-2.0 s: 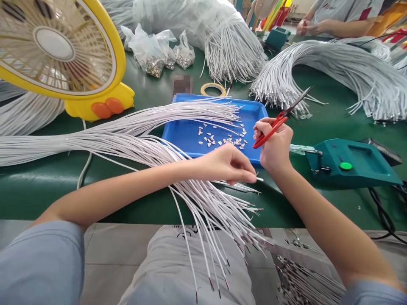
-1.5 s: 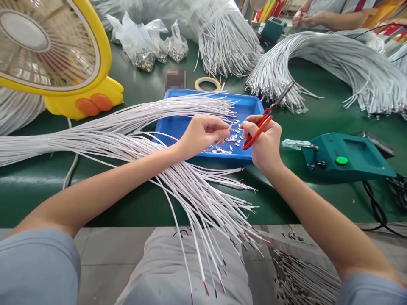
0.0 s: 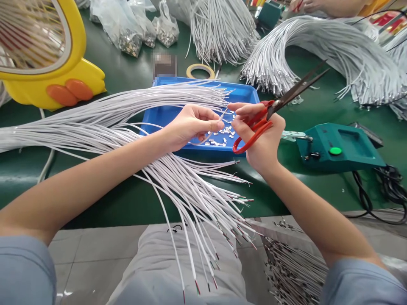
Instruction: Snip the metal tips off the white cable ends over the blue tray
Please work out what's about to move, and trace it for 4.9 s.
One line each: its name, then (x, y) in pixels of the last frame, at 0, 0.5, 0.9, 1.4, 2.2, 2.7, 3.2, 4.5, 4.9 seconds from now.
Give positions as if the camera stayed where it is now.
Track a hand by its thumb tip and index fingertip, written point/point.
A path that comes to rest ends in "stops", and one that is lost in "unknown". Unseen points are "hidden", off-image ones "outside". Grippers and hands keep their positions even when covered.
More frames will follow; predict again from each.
red-handled scissors: (270, 110) (267, 105) (260, 106) (260, 107) (262, 106) (258, 107) (243, 116) (227, 122) (226, 124)
white cable: (158, 126) (158, 125) (157, 126) (157, 124) (156, 124) (158, 123) (156, 119) stops
left hand: (228, 124)/(219, 127) (229, 126)/(225, 130) (230, 126)/(221, 129) (231, 130)/(219, 131) (232, 124)/(223, 128) (227, 130)/(220, 131) (215, 113)/(221, 116) (217, 116)/(218, 120) (216, 118)/(215, 122)
right hand: (232, 119)/(237, 114) (233, 116)/(239, 117) (227, 119)/(238, 122) (225, 120)/(239, 125) (228, 121)/(239, 121) (227, 122)/(238, 125) (226, 117)/(234, 127) (218, 131)/(238, 135) (217, 133)/(236, 137)

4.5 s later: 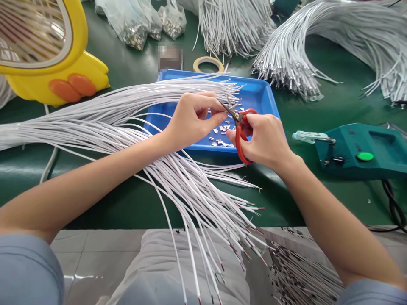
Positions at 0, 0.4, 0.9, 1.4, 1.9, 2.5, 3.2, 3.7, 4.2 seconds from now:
red-handled scissors: (238, 121) (237, 124) (243, 124) (287, 99) (275, 109) (280, 107) (284, 104) (278, 103) (286, 104)
white cable: (162, 115) (162, 115) (159, 114) (164, 121) (167, 121) (165, 120) (165, 121) (166, 124) (163, 120)
left hand: (227, 115)/(228, 120) (226, 117)/(225, 121) (226, 107)/(223, 111) (239, 128)/(231, 127) (235, 130)/(229, 132) (235, 130)/(228, 132) (241, 135)/(232, 135) (236, 137)/(230, 146) (235, 129)/(229, 128)
right hand: (228, 131)/(250, 137) (226, 133)/(247, 139) (229, 131)/(253, 137) (244, 116)/(254, 118) (231, 122)/(249, 128) (233, 123)/(252, 129) (235, 128)/(254, 127) (234, 133)/(252, 128) (239, 121)/(247, 118)

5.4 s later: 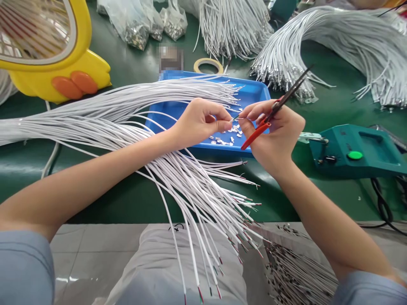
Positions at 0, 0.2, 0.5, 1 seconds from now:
red-handled scissors: (275, 110) (280, 105) (280, 101) (259, 106)
white cable: (165, 115) (165, 116) (166, 156) hidden
left hand: (232, 126)/(230, 129) (239, 124)/(234, 131) (255, 196)/(247, 196) (254, 141)/(254, 96)
right hand: (242, 121)/(250, 122) (252, 110)/(253, 108) (260, 102)/(259, 100) (245, 111)/(236, 120)

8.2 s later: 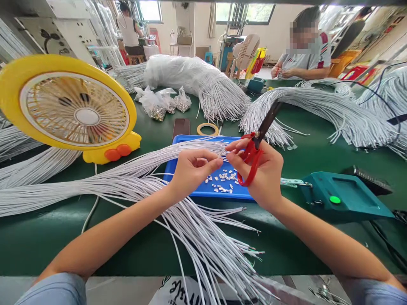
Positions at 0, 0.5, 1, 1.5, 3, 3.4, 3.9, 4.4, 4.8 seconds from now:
red-handled scissors: (256, 144) (252, 137) (248, 135) (254, 139) (243, 165) (242, 179) (234, 181) (233, 183) (233, 184)
white cable: (165, 174) (168, 173) (168, 175) (165, 174) (170, 173) (172, 174) (179, 175) stops
left hand: (229, 165)/(223, 165) (225, 164)/(225, 168) (220, 159)/(222, 170) (225, 165)/(223, 166) (217, 163)/(219, 165) (219, 167)/(220, 172) (222, 175)/(224, 177) (224, 179)/(228, 179) (226, 179)/(226, 180)
right hand: (227, 155)/(235, 150) (224, 153)/(233, 150) (226, 150)/(231, 149) (225, 155)/(232, 153) (229, 167)/(235, 170) (232, 183)/(238, 179) (229, 188)/(236, 184) (228, 189)/(234, 187) (227, 191)/(234, 187)

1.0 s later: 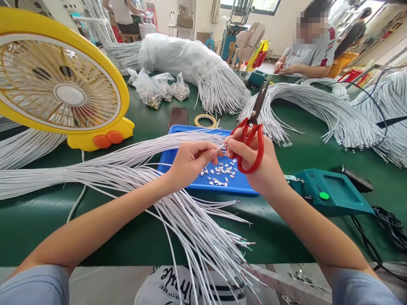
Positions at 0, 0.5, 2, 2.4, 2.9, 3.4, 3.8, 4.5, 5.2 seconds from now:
red-handled scissors: (252, 125) (259, 130) (242, 158) (238, 172) (231, 174) (229, 176) (229, 177) (229, 179) (252, 167)
white cable: (163, 164) (160, 163) (165, 163) (167, 164) (175, 166) stops
left hand: (220, 151)/(221, 162) (225, 157)/(223, 158) (216, 155)/(217, 157) (216, 159)/(218, 164) (220, 167)/(222, 169) (221, 171)/(225, 172) (223, 171)/(223, 173) (222, 172)/(222, 176) (226, 174)/(222, 172)
right hand: (227, 141)/(233, 140) (226, 146)/(235, 144) (227, 159)/(233, 163) (228, 176)/(235, 172) (225, 180)/(232, 177) (224, 182)/(230, 179) (223, 183)/(230, 180) (221, 184)/(232, 185) (236, 172)/(243, 173)

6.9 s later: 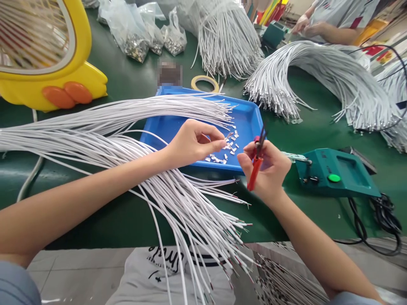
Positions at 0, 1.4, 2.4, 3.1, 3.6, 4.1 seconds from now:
red-handled scissors: (258, 155) (235, 153) (271, 144) (265, 156) (263, 152) (271, 147)
white cable: (156, 137) (161, 134) (161, 137) (162, 140) (165, 140) (166, 137)
left hand: (230, 147)/(226, 148) (226, 147)/(230, 147) (228, 154)/(226, 163) (225, 161)/(223, 171) (229, 164)/(226, 168) (228, 158)/(223, 158)
right hand: (237, 154)/(248, 156) (226, 159)/(237, 157) (240, 150)/(252, 150) (233, 161)/(247, 162) (236, 160)/(247, 162) (240, 151)/(250, 155)

